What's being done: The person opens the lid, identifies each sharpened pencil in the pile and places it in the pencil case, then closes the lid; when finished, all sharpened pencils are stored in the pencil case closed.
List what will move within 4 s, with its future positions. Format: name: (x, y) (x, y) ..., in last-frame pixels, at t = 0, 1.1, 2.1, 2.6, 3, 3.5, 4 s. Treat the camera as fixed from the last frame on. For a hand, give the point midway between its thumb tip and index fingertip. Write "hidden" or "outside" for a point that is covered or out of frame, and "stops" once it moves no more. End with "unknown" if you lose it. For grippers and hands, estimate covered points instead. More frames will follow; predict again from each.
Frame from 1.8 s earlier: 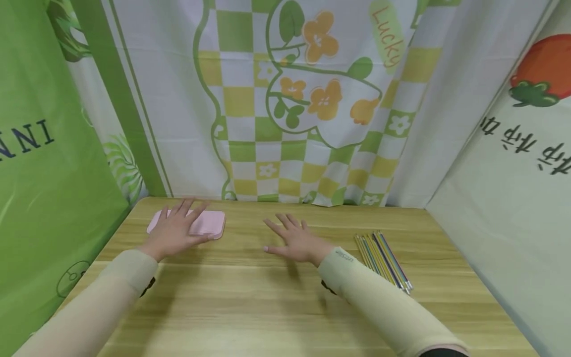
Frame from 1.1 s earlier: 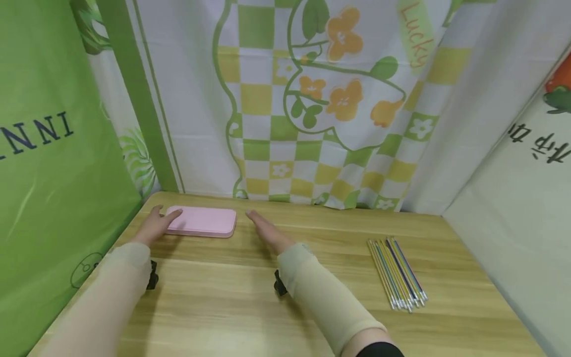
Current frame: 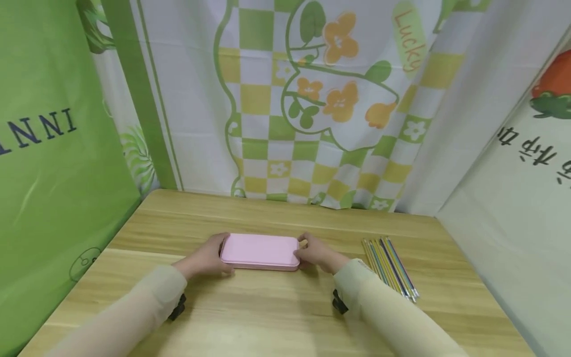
pink pencil case: (260, 252) (274, 253) (277, 249) stops
left hand: (236, 250) (251, 252) (252, 245) (251, 252) (254, 256) (254, 258) (258, 251)
right hand: (299, 247) (279, 263) (281, 251) (291, 221) (293, 213) (293, 215) (312, 210)

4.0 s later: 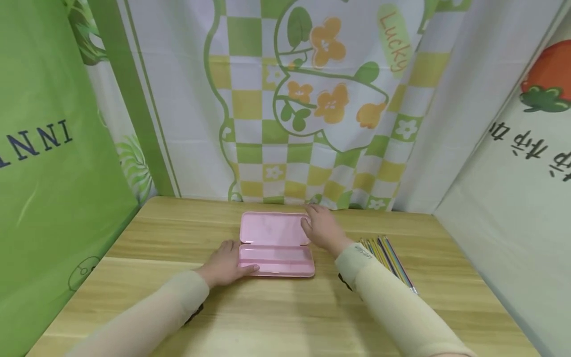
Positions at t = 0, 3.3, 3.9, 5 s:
red pencil: hidden (400, 255) (340, 230) (274, 249)
right hand: (308, 212) (395, 248) (338, 223) (272, 246)

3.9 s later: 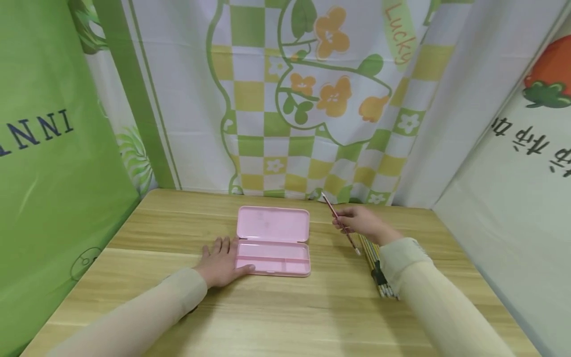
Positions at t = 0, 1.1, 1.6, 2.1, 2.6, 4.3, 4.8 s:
red pencil: (341, 224) (275, 242) (275, 249) (274, 257) stops
right hand: (339, 217) (273, 240) (273, 251) (277, 249) (312, 229) (404, 251) (403, 254)

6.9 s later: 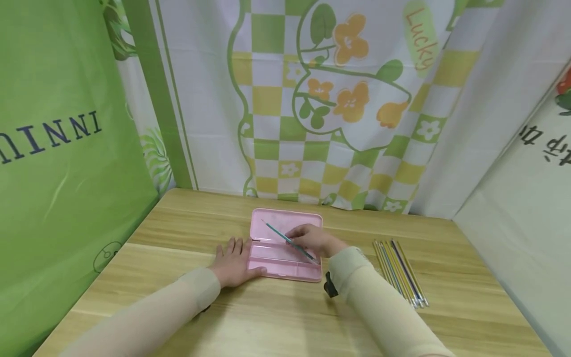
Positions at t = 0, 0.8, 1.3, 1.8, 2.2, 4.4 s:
right hand: (291, 240) (289, 251) (308, 238) (346, 232) (385, 234) (398, 257)

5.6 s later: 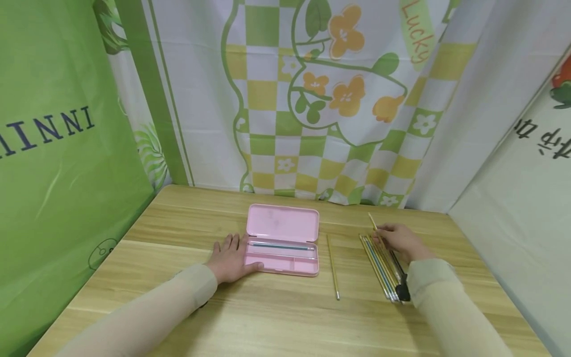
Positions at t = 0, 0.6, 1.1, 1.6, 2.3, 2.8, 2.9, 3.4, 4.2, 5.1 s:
yellow pencil: (386, 243) (331, 229) (295, 231) (285, 241) (282, 249) stops
right hand: (378, 229) (326, 217) (289, 221) (278, 234) (294, 237) (330, 231) (340, 228) (377, 233) (387, 252) (382, 242)

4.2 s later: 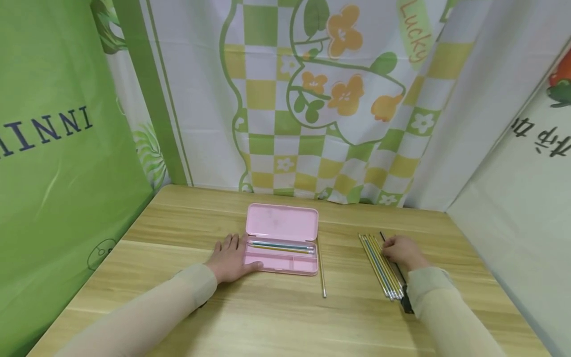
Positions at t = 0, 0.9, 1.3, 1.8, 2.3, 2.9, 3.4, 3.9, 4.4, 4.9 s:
yellow pencil: (391, 262) (385, 256) (356, 237) (321, 233) (292, 235) (284, 242) (284, 252) stops
right hand: (386, 250) (381, 241) (354, 223) (315, 220) (286, 229) (277, 240) (283, 241) (313, 225) (343, 224) (366, 230)

